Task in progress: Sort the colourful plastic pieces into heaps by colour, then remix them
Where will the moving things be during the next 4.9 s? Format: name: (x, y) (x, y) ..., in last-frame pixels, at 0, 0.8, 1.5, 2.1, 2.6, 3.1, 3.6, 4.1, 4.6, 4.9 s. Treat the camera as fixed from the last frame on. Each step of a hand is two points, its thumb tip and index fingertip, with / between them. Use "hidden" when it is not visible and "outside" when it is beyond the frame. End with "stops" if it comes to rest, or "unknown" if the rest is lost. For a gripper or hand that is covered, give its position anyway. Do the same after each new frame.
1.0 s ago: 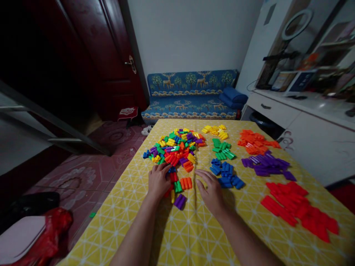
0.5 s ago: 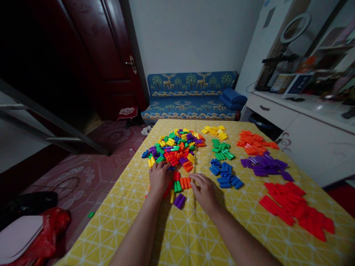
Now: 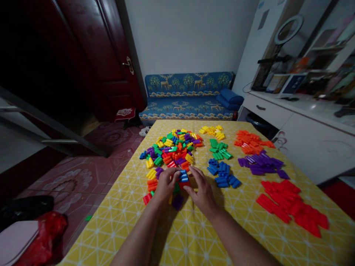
blue plastic piece: (184, 177) (212, 175) (236, 173) stops
orange plastic piece: (184, 184) (184, 184) (185, 184) (201, 175) (217, 162) (238, 142) hidden hidden hidden hidden
orange plastic piece: (186, 166) (186, 166) (186, 166) (186, 166) (186, 166) (186, 166) (184, 167) (219, 149) (235, 141) hidden
left hand: (179, 172)/(182, 173) (177, 173)/(180, 171) (175, 173)/(178, 171) (176, 173)/(179, 172) (177, 174)/(180, 173) (178, 174)/(181, 173) (176, 173)/(180, 172) (177, 174)/(180, 173) (173, 172)/(177, 171) (164, 165)/(167, 162)
right hand: (189, 184)/(190, 168) (232, 166)/(231, 166) (186, 188)/(181, 178) (203, 172)/(201, 167) (217, 162)/(216, 161) (233, 144)/(235, 138) (185, 174)/(183, 162) (222, 145)/(221, 145) (208, 161)/(209, 153) (166, 219)/(164, 202)

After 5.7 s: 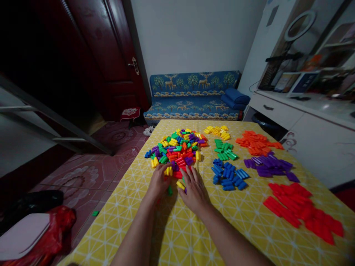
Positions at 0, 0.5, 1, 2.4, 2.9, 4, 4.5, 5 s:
red plastic piece: (178, 175) (177, 177) (177, 177) (183, 176) (251, 176) hidden hidden hidden
green plastic piece: hidden hidden (183, 179) hidden (187, 182) (175, 176) (176, 176) (181, 170)
yellow single-tube piece: (181, 185) (180, 184) (181, 185) (180, 199) stops
small green plastic piece: (170, 191) (170, 191) (170, 191) (170, 191) (170, 191) (170, 191) (164, 191) (171, 176)
left hand: (168, 177)/(172, 164) (169, 175)/(171, 166) (173, 173)/(173, 164) (181, 174)/(185, 171) (178, 171)/(180, 170) (152, 163)/(153, 161) (163, 195)/(170, 187) (174, 171)/(175, 172)
right hand: (182, 187)/(181, 169) (178, 183)/(179, 168) (185, 182)/(179, 168) (183, 179)/(181, 168) (247, 176)/(246, 170) (176, 182)/(174, 170) (179, 180)/(174, 173) (183, 173)/(184, 163)

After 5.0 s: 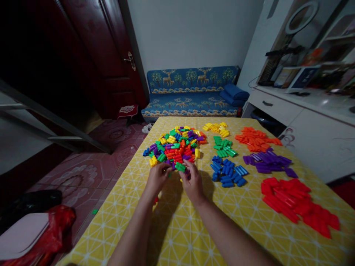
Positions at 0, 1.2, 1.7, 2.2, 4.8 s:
green plastic piece: (180, 168) (213, 146) (212, 151) stops
red plastic piece: hidden hidden (182, 165) (183, 168) (261, 187)
left hand: (173, 169)/(174, 169) (179, 163)/(182, 160) (177, 166)/(178, 158) (182, 170)/(183, 162) (181, 164)/(183, 159)
right hand: (181, 171)/(182, 160) (212, 147)/(211, 141) (188, 169)/(184, 159) (188, 171)/(185, 165) unknown

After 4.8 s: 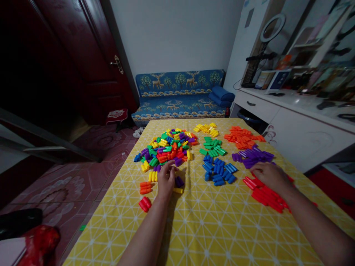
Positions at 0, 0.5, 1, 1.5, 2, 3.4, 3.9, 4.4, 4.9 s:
left hand: (174, 167)/(175, 162) (174, 167)/(176, 163) (173, 168)/(175, 163) (171, 168)/(174, 163) (172, 168)/(175, 164) (177, 170)/(180, 168) (177, 170)/(180, 167) (177, 171)/(180, 168) (168, 169)/(170, 165)

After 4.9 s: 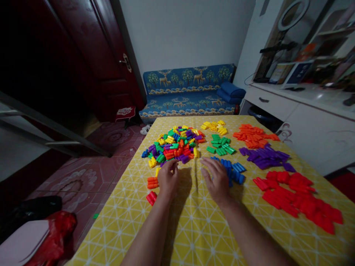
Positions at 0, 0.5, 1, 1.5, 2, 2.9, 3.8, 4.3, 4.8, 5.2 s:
yellow three-tube piece: (158, 172) (172, 172) (184, 174) (183, 167) (210, 142) hidden hidden hidden hidden hidden
orange plastic piece: (153, 183) (153, 183) (153, 183) (153, 183) (153, 183) (153, 183) (153, 183) (184, 177) stops
red plastic piece: (152, 198) (152, 198) (152, 198) (152, 198) (152, 198) (152, 197) (175, 185) stops
purple plastic piece: (164, 164) (179, 168) (191, 171) (188, 167) (188, 166) (187, 175) stops
yellow two-tube piece: (153, 162) (153, 162) (153, 162) (153, 162) (153, 162) (153, 162) (154, 162) (160, 168) (167, 175) (167, 174)
left hand: (175, 165)/(177, 161) (174, 174)/(175, 165) (183, 169)/(185, 173) (180, 163)/(181, 169) (190, 176)/(192, 174) (161, 192)/(153, 171) (153, 150)/(152, 149) unknown
right hand: (203, 168)/(200, 162) (185, 178)/(181, 170) (191, 174)/(189, 164) (187, 174)/(187, 162) (210, 144)/(213, 140) (182, 183)/(187, 163) (185, 181)/(188, 162) (189, 180)/(188, 162) (188, 178)/(186, 165) (188, 178)/(186, 165)

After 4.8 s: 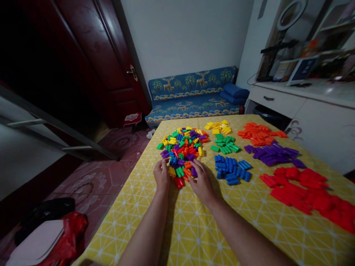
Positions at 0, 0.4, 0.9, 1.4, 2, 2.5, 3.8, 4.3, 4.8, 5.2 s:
yellow single-tube piece: hidden hidden hidden (193, 177) (193, 174) (193, 172) (191, 171) (190, 166) (188, 167) (187, 168)
yellow two-tube piece: (172, 172) (172, 172) (174, 168) (179, 164) (180, 164) (180, 165) (179, 165) (183, 167) stops
left hand: (165, 159)/(170, 160) (171, 162)/(172, 164) (175, 164)/(174, 160) (177, 163)/(176, 158) (179, 162)/(178, 158) (180, 162)/(179, 158) (177, 163)/(177, 159) (182, 166)/(181, 162) (183, 167)/(182, 163) (181, 168)/(180, 165)
right hand: (193, 176)/(190, 162) (192, 175)/(190, 162) (194, 176)/(188, 168) (193, 177)/(191, 173) (193, 174)/(192, 173) (192, 172)/(192, 170) (191, 171)/(190, 171) (191, 168)/(188, 164) (190, 169)/(184, 162) (189, 170)/(183, 163)

